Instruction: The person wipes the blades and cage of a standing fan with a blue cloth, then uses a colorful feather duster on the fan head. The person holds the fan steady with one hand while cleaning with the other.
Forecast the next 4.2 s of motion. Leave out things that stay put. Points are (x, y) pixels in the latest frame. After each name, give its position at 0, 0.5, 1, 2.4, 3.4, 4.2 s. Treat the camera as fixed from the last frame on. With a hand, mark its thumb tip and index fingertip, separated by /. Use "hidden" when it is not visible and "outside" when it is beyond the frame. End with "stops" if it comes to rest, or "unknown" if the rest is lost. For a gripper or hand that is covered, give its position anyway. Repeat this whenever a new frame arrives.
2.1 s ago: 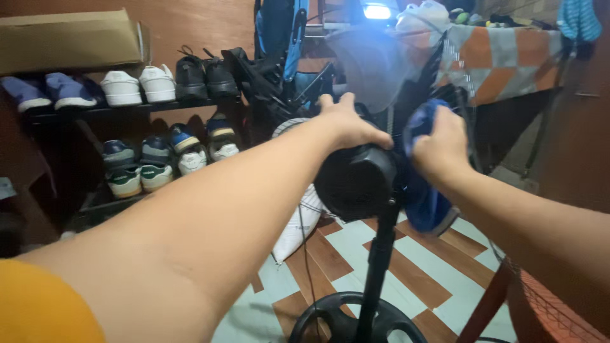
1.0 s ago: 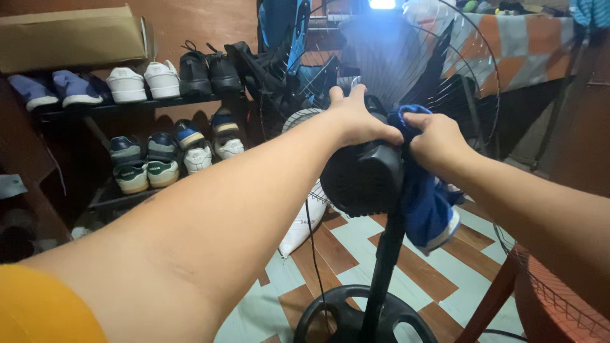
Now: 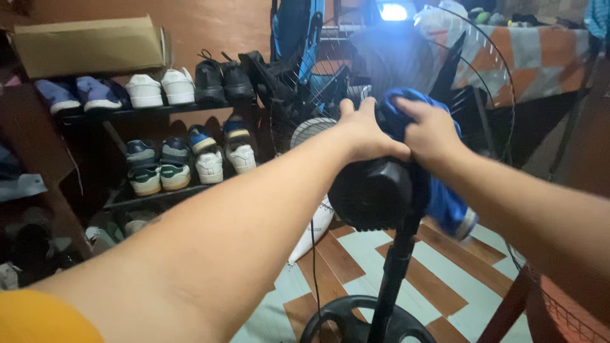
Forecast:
blue cloth: (440, 186) (448, 188) (450, 194) (486, 159) (491, 136) (472, 167)
right hand: (412, 125)/(394, 96) (452, 130)/(444, 99) (453, 137)/(451, 101) (448, 172)/(422, 149) (452, 141)/(421, 117) (440, 139)/(413, 121)

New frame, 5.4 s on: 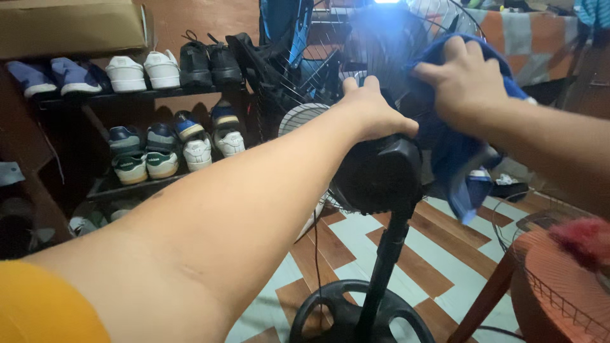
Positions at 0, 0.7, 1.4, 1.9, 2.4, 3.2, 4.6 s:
blue cloth: (459, 138) (451, 150) (435, 185) (414, 190) (437, 189) (418, 210) (418, 218)
black standing fan: (376, 169) (374, 169) (370, 166) (363, 166) stops
left hand: (411, 135)/(363, 83) (410, 134)/(365, 84) (409, 136)/(357, 80) (400, 139)/(354, 77) (397, 145)/(360, 76) stops
right hand: (433, 96)/(410, 72) (419, 118)/(396, 93) (448, 146)/(426, 120) (421, 171)/(402, 133) (416, 126)/(403, 89) (417, 169)/(401, 156) (425, 190)/(410, 160)

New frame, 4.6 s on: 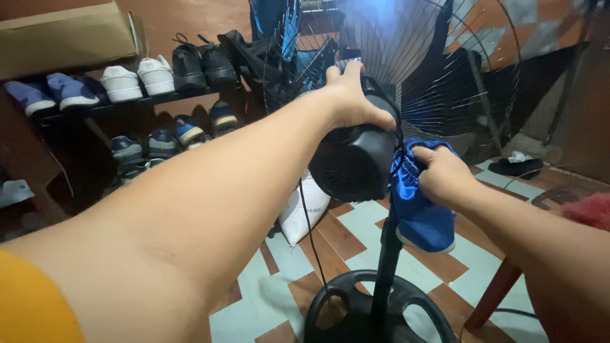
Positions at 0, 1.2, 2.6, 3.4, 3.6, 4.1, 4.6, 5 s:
blue cloth: (419, 202) (432, 197) (427, 201) (435, 172) (438, 173) (440, 174) (462, 161) (433, 189)
left hand: (392, 131)/(354, 58) (390, 127)/(348, 61) (392, 125)/(347, 63) (395, 127)/(348, 64) (397, 129)/(352, 66) (393, 132)/(348, 71) stops
right hand: (424, 174)/(407, 144) (454, 174)/(445, 141) (440, 180)/(430, 152) (418, 102)/(402, 74) (418, 119)/(399, 90) (430, 123)/(413, 93) (470, 97)/(487, 63) (406, 143)/(392, 106)

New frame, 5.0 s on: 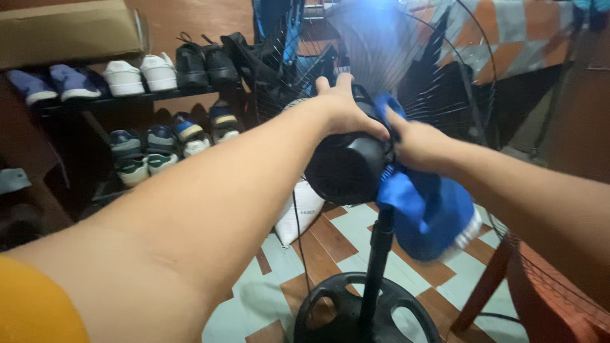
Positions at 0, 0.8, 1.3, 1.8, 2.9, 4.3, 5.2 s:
blue cloth: (424, 195) (462, 234) (458, 229) (418, 221) (435, 226) (424, 209) (456, 205)
left hand: (382, 141)/(341, 76) (384, 141)/(343, 77) (380, 138)/(338, 79) (387, 139)/(341, 78) (396, 142)/(353, 85) (389, 138)/(342, 82) (386, 135)/(337, 84)
right hand: (399, 149)/(387, 113) (441, 197)/(430, 152) (434, 188)/(425, 152) (403, 176)/(397, 135) (415, 184)/(420, 140) (414, 166)/(400, 129) (446, 151)/(448, 108)

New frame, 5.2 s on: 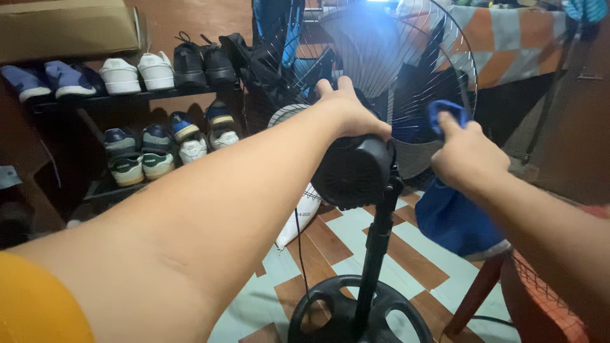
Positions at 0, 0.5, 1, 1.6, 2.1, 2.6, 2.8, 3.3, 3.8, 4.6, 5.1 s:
blue cloth: (454, 210) (428, 217) (438, 203) (429, 179) (433, 195) (434, 187) (447, 170) (460, 160) (465, 155) (400, 231) (368, 234)
black standing fan: (354, 165) (354, 168) (353, 166) (354, 167) (356, 166) (355, 163) (359, 161) (383, 153) (393, 154) (362, 161) (338, 154)
left hand: (387, 139)/(338, 87) (387, 141)/(340, 87) (385, 141)/(341, 88) (388, 140)/(342, 88) (388, 140)/(344, 86) (378, 128)/(319, 88) (367, 109)/(342, 116) (334, 107)/(326, 106) (338, 105)/(333, 102) (319, 102)/(308, 112) (297, 99)/(279, 108)
right hand: (444, 156)/(447, 114) (425, 164)/(431, 121) (438, 147)/(435, 115) (426, 133)/(412, 119) (421, 157)/(401, 138) (422, 147)/(402, 131) (426, 124)/(395, 101) (406, 112)/(378, 105) (439, 106)/(422, 105) (388, 219)/(384, 216) (365, 212)/(367, 206)

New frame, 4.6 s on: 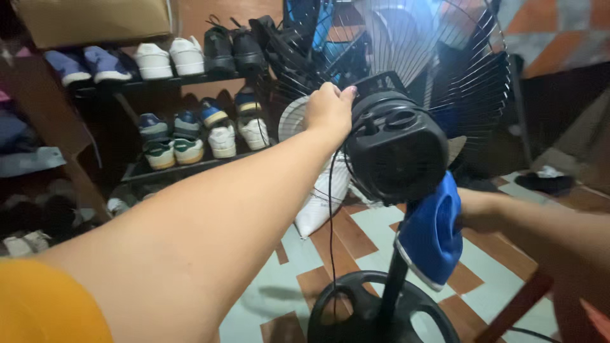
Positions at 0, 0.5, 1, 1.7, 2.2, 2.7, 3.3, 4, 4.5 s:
blue cloth: (432, 229) (396, 229) (378, 203) (394, 223) (391, 211) (378, 196) (378, 188) (387, 224) (385, 238)
black standing fan: (395, 152) (369, 144) (377, 103) (390, 123) (376, 122) (383, 101) (404, 92) (398, 124) (374, 129)
left hand: (353, 88)/(340, 98) (330, 85)/(310, 94) (352, 54)/(351, 68) (393, 83)/(389, 86) (381, 131)/(317, 138) (363, 101)/(384, 124) (372, 84)/(379, 101) (415, 91)/(362, 54) (400, 109)/(370, 87)
right hand: (419, 215)/(414, 212) (395, 206)/(396, 200) (378, 183)/(401, 177) (386, 204)/(389, 195) (376, 204)/(376, 199) (361, 182)/(364, 173) (369, 171)/(373, 165) (374, 211)/(371, 205) (377, 218)/(378, 199)

